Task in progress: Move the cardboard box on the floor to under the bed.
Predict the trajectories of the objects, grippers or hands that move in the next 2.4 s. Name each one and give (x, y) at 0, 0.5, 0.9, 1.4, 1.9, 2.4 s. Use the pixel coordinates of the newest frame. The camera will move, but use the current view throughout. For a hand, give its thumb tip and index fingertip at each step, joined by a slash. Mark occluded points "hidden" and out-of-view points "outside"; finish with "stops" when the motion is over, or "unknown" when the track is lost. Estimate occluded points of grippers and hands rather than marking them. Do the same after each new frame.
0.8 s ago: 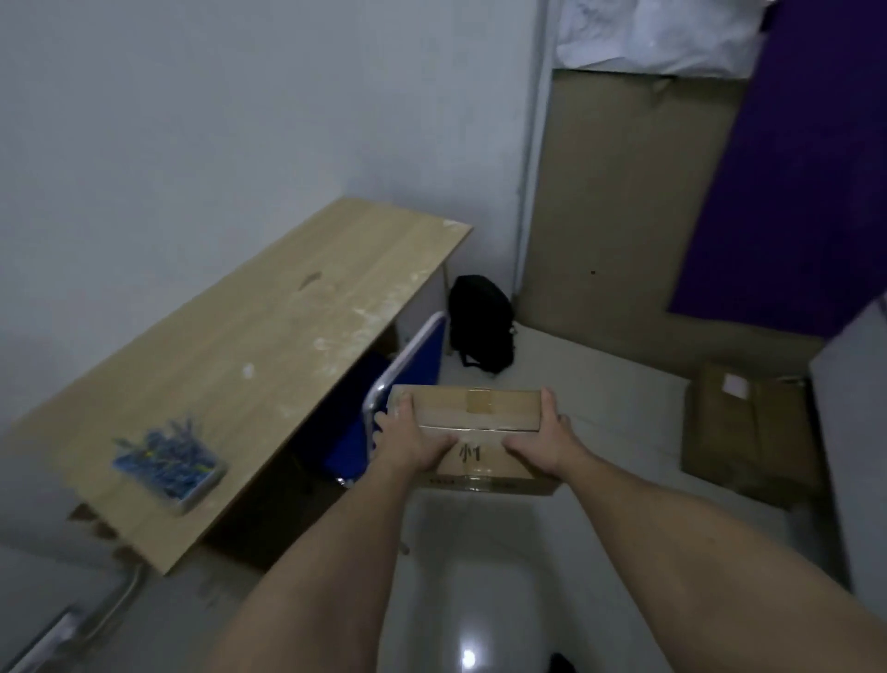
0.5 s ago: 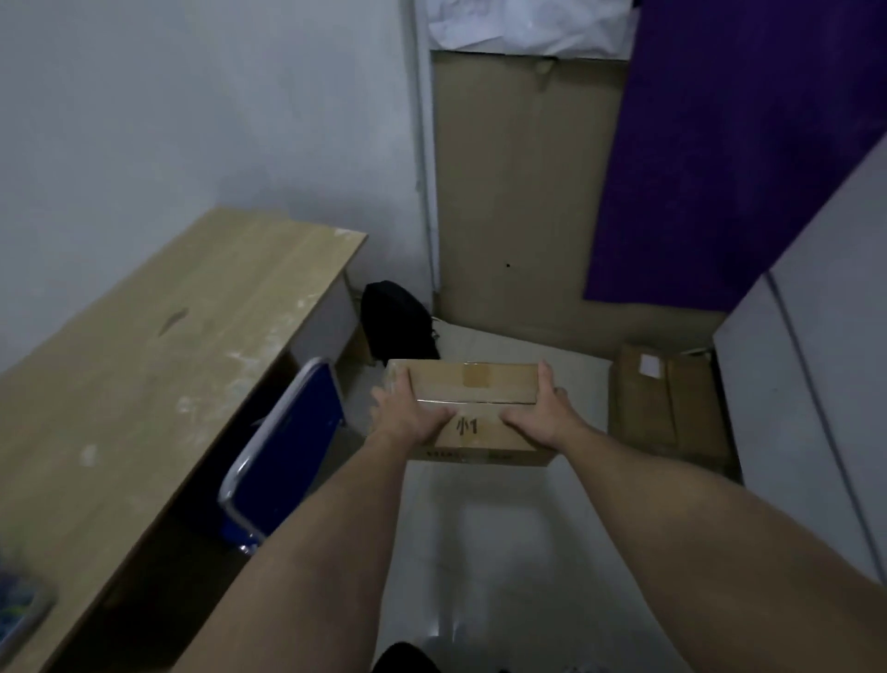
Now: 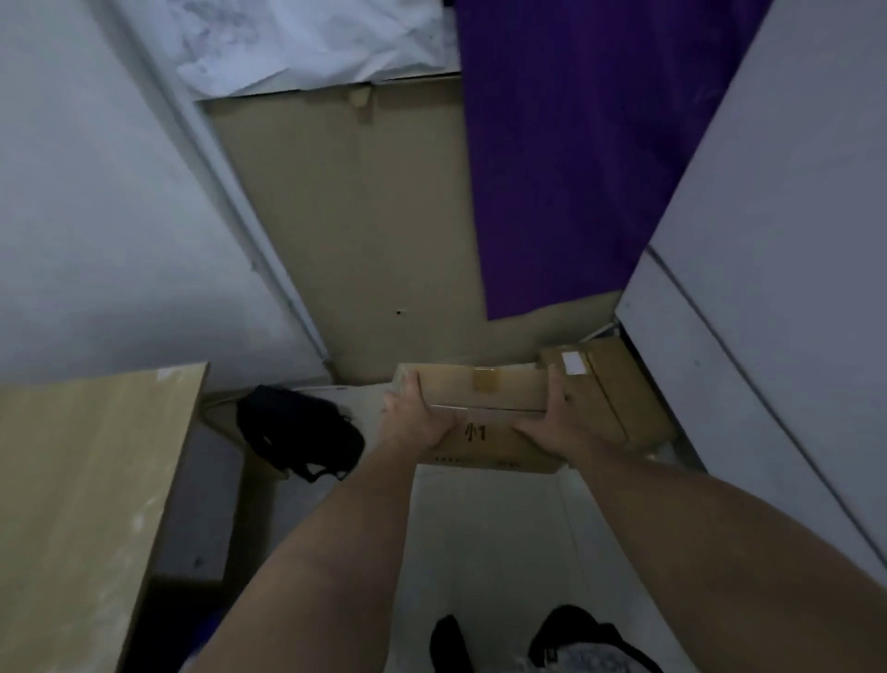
small cardboard box with handwritten marking: (478, 418) (585, 296) (639, 277) (630, 323) (612, 372) (612, 375)
left hand: (464, 410)/(412, 371) (579, 286)/(548, 251) (631, 263)/(631, 230) (628, 315)/(636, 291) (608, 365)/(617, 342) (610, 364)/(614, 343)
right hand: (504, 414)/(550, 360) (604, 297)/(662, 288) (653, 287)/(710, 294) (636, 328)/(685, 348) (615, 382)/(656, 397) (622, 384)/(651, 399)

